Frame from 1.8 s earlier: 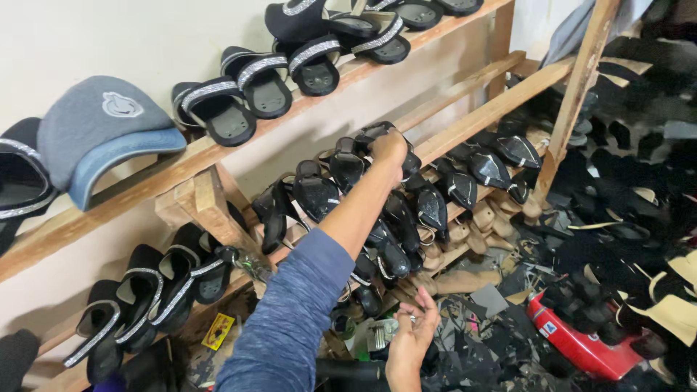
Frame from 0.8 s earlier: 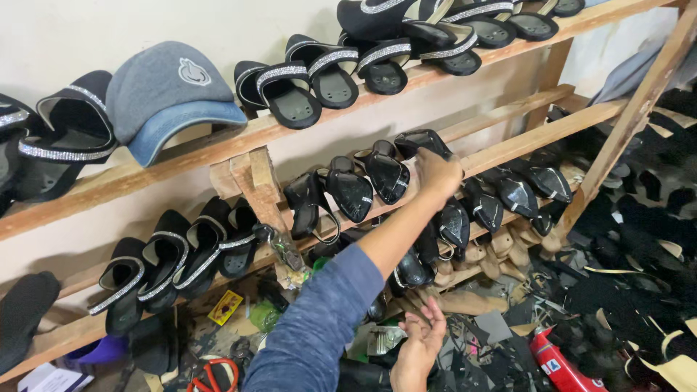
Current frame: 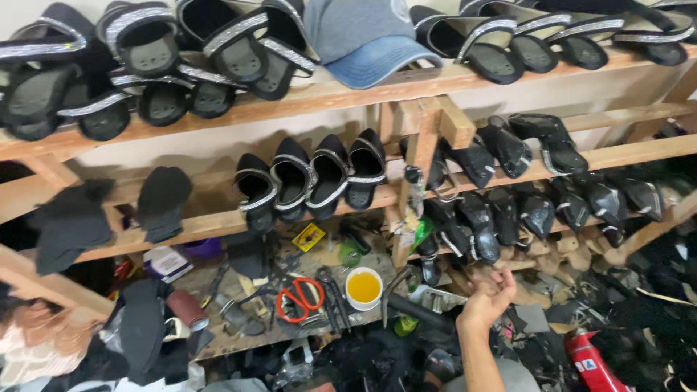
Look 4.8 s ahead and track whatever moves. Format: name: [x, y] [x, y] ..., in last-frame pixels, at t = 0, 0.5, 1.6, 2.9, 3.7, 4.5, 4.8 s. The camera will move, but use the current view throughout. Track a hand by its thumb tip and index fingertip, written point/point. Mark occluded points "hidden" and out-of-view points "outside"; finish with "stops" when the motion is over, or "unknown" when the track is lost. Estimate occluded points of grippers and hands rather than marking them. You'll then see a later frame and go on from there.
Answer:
black pointed shoe with rhinestone strap: [256, 191] [256, 191] [273, 385] outside outside outside outside
left hand: [338, 366]/[341, 351] [239, 239]/[222, 210] outside/[267, 366] outside outside outside outside
right hand: [483, 277]/[507, 265] [399, 344]/[409, 319] outside/[357, 357] [267, 376]/[279, 297] [284, 352]/[292, 291] [287, 357]/[286, 310] [292, 355]/[293, 310]

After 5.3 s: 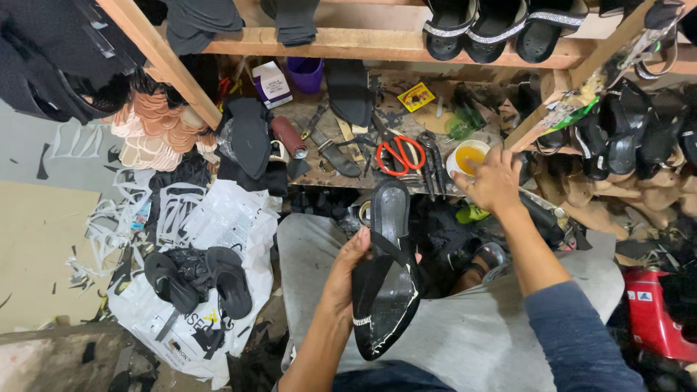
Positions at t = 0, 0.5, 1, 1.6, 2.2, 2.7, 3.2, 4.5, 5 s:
black pointed shoe with rhinestone strap: [387, 270] [395, 257] [402, 261] [402, 265] [400, 263] [397, 261] [399, 263] [396, 263] [391, 256]
left hand: [367, 234]/[390, 228] [373, 224]/[390, 220] [380, 225]/[397, 220] [381, 225]/[397, 224] [378, 223]/[396, 225] [378, 225]/[394, 223] [381, 225]/[400, 220] [366, 258]/[385, 235] [362, 258]/[378, 220]
right hand: [457, 175]/[470, 159] [474, 257]/[429, 212] [431, 285]/[405, 220] [432, 289]/[411, 232] [425, 288]/[412, 242] [416, 285]/[410, 250] [420, 267]/[413, 243] [489, 149]/[495, 132] [466, 170]/[477, 175]

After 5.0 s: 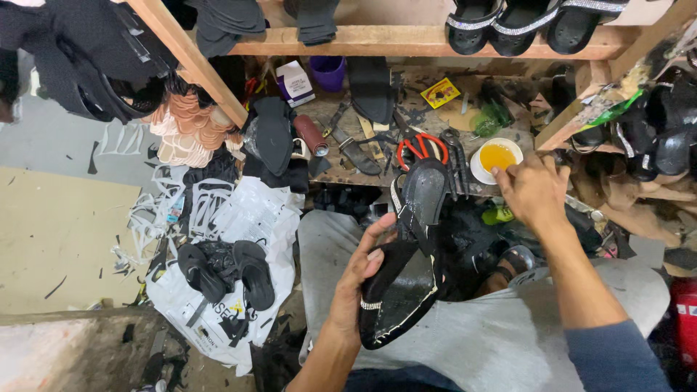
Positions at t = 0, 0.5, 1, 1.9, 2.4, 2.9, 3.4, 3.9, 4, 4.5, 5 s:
black pointed shoe with rhinestone strap: [406, 256] [422, 250] [421, 249] [418, 251] [418, 246] [415, 247] [404, 253] [387, 256] [388, 252] [420, 241] [420, 245]
left hand: [376, 257]/[395, 218] [397, 255]/[411, 214] [397, 262]/[409, 223] [398, 259]/[408, 224] [381, 254]/[404, 220] [383, 251]/[401, 217] [367, 252]/[394, 227] [347, 245]/[374, 240] [351, 240]/[378, 235] [385, 248]/[409, 253] [391, 251]/[417, 255]
right hand: [492, 169]/[504, 174] [506, 268]/[444, 223] [452, 282]/[434, 222] [441, 277]/[430, 232] [442, 279]/[429, 236] [451, 291]/[431, 256] [525, 210]/[491, 196] [486, 172]/[496, 166] [489, 171]/[498, 172] [454, 298]/[429, 238] [436, 289]/[427, 240]

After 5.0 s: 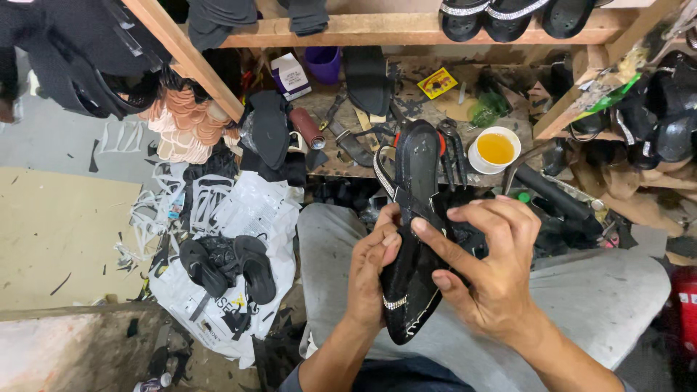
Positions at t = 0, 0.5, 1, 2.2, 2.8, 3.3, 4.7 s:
black pointed shoe with rhinestone strap: [414, 234] [410, 235] [406, 236] [380, 239] [420, 224] [415, 227] [383, 228]
left hand: [385, 240]/[412, 244] [382, 233]/[410, 224] [382, 229]/[402, 211] [346, 227]/[372, 212] [392, 204]/[415, 195] [387, 204]/[409, 204] [340, 221]/[361, 209]
right hand: [429, 277]/[421, 228] [431, 293]/[416, 243] [423, 305]/[411, 253] [484, 159]/[496, 153] [441, 287]/[422, 230] [428, 276]/[418, 224] [491, 152]/[504, 145]

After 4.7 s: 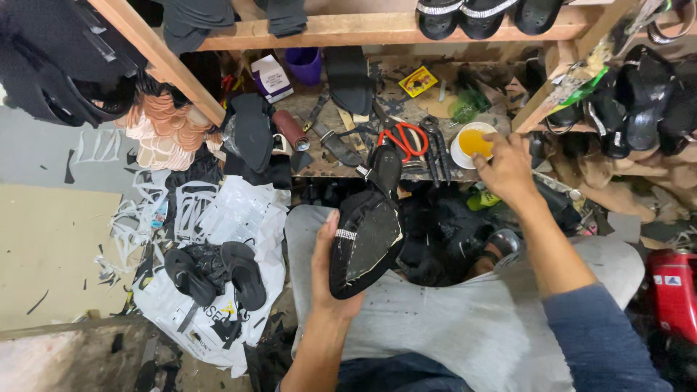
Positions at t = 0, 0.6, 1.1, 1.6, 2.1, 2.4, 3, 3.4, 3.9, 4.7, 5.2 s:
black pointed shoe with rhinestone strap: [369, 226] [392, 211] [401, 217] [405, 226] [405, 229] [406, 231] [402, 237] [400, 210] [377, 230] [403, 230] [406, 233]
left hand: [326, 221]/[347, 208] [360, 202]/[381, 195] [368, 204]/[385, 197] [371, 206]/[388, 200] [377, 205]/[395, 202] [378, 207]/[397, 204] [365, 204]/[385, 200] [357, 251]/[383, 194] [352, 238]/[366, 207] [384, 242]/[397, 226] [385, 243]/[399, 223]
right hand: [471, 148]/[483, 140] [447, 235]/[429, 207] [398, 277]/[388, 229] [403, 278]/[389, 233] [406, 281]/[387, 239] [400, 296]/[382, 254] [439, 261]/[468, 156] [429, 245]/[495, 142] [465, 147]/[476, 134] [429, 253]/[391, 194] [422, 249]/[391, 189]

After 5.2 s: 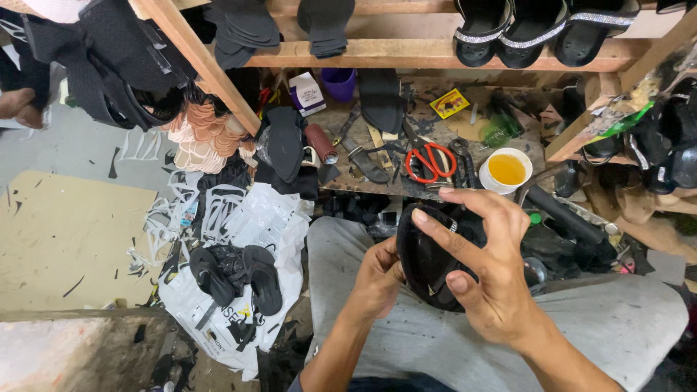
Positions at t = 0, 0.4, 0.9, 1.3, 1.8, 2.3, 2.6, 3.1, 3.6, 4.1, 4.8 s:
black pointed shoe with rhinestone strap: [431, 256] [431, 261] [425, 268] [428, 275] [425, 275] [428, 277] [431, 277] [430, 278] [411, 252] [368, 270] [406, 258]
left hand: [409, 264]/[425, 245] [407, 264]/[423, 250] [397, 260]/[417, 257] [398, 265]/[424, 258] [396, 262]/[416, 258] [403, 270]/[425, 262] [406, 273]/[430, 263] [409, 271]/[429, 269] [373, 252]/[402, 235] [390, 298]/[384, 282] [376, 254]/[395, 242]
right hand: [451, 278]/[421, 214] [429, 271]/[418, 213] [425, 271]/[417, 220] [430, 262]/[424, 215] [424, 290]/[412, 249] [442, 262]/[432, 224] [451, 251]/[438, 215] [451, 266]/[443, 227] [533, 235]/[523, 203] [490, 191]/[502, 177] [511, 216]/[494, 189]

